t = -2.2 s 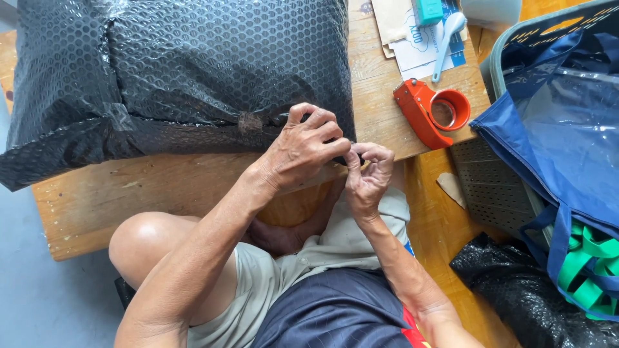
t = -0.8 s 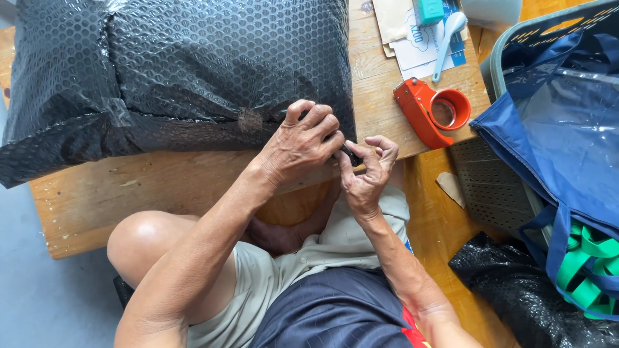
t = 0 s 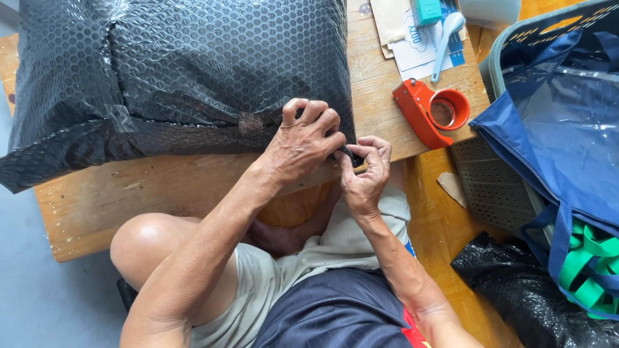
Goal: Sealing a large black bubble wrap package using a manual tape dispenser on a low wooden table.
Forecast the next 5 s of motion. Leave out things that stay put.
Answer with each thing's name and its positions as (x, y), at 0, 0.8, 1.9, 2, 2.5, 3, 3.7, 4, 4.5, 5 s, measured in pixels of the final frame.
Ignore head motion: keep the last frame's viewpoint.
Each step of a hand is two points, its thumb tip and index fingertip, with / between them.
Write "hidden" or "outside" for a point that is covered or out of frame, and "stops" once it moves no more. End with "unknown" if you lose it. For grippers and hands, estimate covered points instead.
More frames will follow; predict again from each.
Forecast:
black bubble wrap package: (184, 70) (185, 65) (182, 70) (185, 71) (187, 70) (184, 68) (184, 68) (184, 66) (186, 62) (223, 69)
left hand: (342, 150)/(333, 142) (331, 147)/(334, 137) (339, 162)/(328, 172) (339, 157)/(326, 171) (339, 143)/(336, 153) (337, 148)/(333, 159) (336, 144)/(332, 151) (337, 140)/(333, 155) (342, 150)/(334, 158) (266, 177)/(249, 172)
right hand: (336, 150)/(348, 148) (327, 155)/(349, 139) (343, 137)/(358, 125) (346, 135)/(359, 126) (353, 132)/(356, 129) (347, 148)/(351, 129) (340, 155)/(349, 126) (344, 136)/(352, 132) (346, 143)/(350, 130) (375, 109)/(376, 94)

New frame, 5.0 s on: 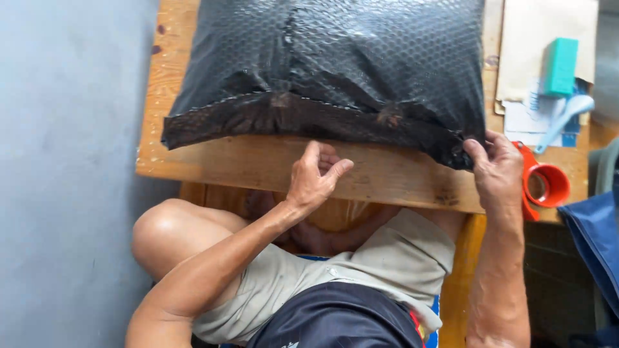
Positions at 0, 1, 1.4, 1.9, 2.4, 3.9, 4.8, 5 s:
black bubble wrap package: (334, 60) (374, 48) (358, 70) (358, 83) stops
orange tape dispenser: (540, 184) (540, 184) (512, 182) (438, 226) (339, 251) (341, 247) stops
left hand: (349, 165)/(332, 155) (246, 152)/(232, 120) (223, 167)/(212, 163) (228, 171)/(206, 153) (328, 217)/(321, 189) (325, 209)/(317, 186) (330, 207)/(322, 181) (331, 204)/(323, 179)
right hand: (470, 145)/(476, 132) (538, 116)/(536, 104) (490, 189)/(526, 192) (413, 241)/(435, 240) (335, 274)/(343, 261) (331, 272)/(346, 256) (334, 269)/(348, 257) (334, 267)/(350, 257)

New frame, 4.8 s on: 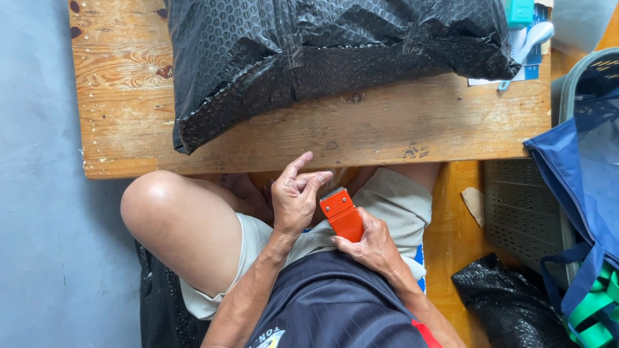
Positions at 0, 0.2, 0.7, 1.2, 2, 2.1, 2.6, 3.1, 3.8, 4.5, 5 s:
black bubble wrap package: (334, 43) (334, 43) (334, 43) (334, 43) (334, 43) (334, 43) (334, 43) (334, 43) outside outside outside
orange tape dispenser: (342, 215) (342, 215) (343, 210) (352, 206) (452, 163) (473, 143) (486, 128) stops
piece of clear tape: hidden hidden hidden hidden hidden hidden hidden (317, 147) (252, 139) (182, 87) (183, 82)
left hand: (323, 177)/(310, 153) (324, 174)/(310, 151) (330, 178)/(318, 154) (346, 192)/(346, 178) (375, 194)/(365, 148) (353, 190)/(344, 142) (265, 166)/(310, 124) (277, 220)/(275, 139) (218, 104)/(205, 96) (190, 90)/(195, 84) (189, 90)/(193, 83)
right hand: (335, 239)/(346, 225) (335, 237)/(349, 224) (334, 236)/(346, 224) (341, 227)/(349, 215) (424, 177)/(454, 173) (447, 155)/(482, 149) (434, 139)/(444, 124) (322, 155)/(332, 124) (271, 139)/(285, 76) (179, 92)/(147, 23) (191, 83)/(160, 25)

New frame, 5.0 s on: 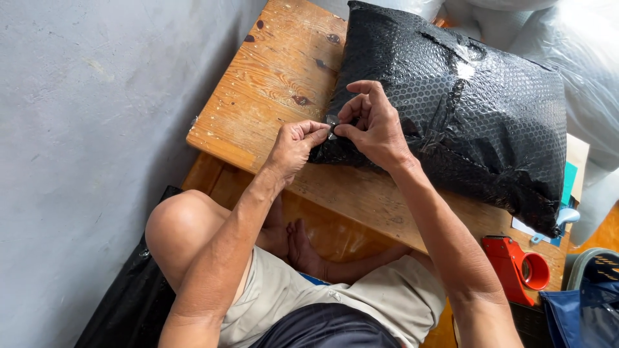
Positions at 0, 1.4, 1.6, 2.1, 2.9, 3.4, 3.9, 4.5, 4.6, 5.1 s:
black bubble wrap package: (450, 112) (453, 111) (452, 109) (450, 110) (445, 111) (449, 115) (450, 113) (446, 114) (445, 117) (452, 126)
left hand: (329, 131)/(331, 127) (328, 135)/(326, 134) (326, 133)/(322, 134) (326, 135)/(312, 137) (326, 134)/(319, 127) (329, 125)/(313, 123) (329, 131)/(313, 119) (324, 133)/(311, 123) stops
right hand: (337, 128)/(352, 88) (342, 139)/(352, 126) (339, 134)/(355, 130) (333, 130)/(355, 127) (333, 105)/(357, 110) (341, 119)/(358, 116) (333, 136)/(357, 115) (337, 124)/(355, 112) (327, 127)/(355, 114) (382, 133)/(428, 99)

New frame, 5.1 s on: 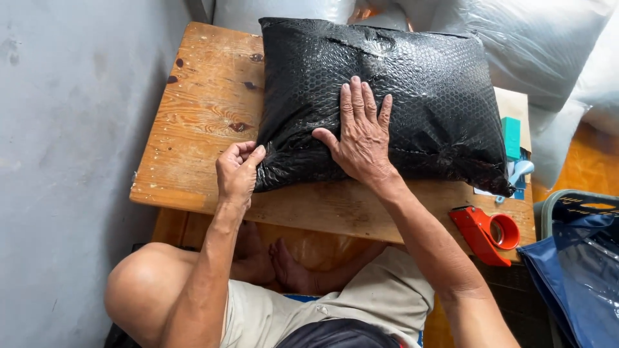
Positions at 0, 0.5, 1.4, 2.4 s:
black bubble wrap package: (381, 104) (376, 111) (413, 49) (379, 131)
left hand: (261, 145)/(253, 142) (248, 155)/(254, 144) (255, 9)/outside (336, 193)/(330, 119)
right hand: (314, 133)/(346, 88) (414, 112)/(433, 76) outside/(599, 37) (423, 168)/(450, 125)

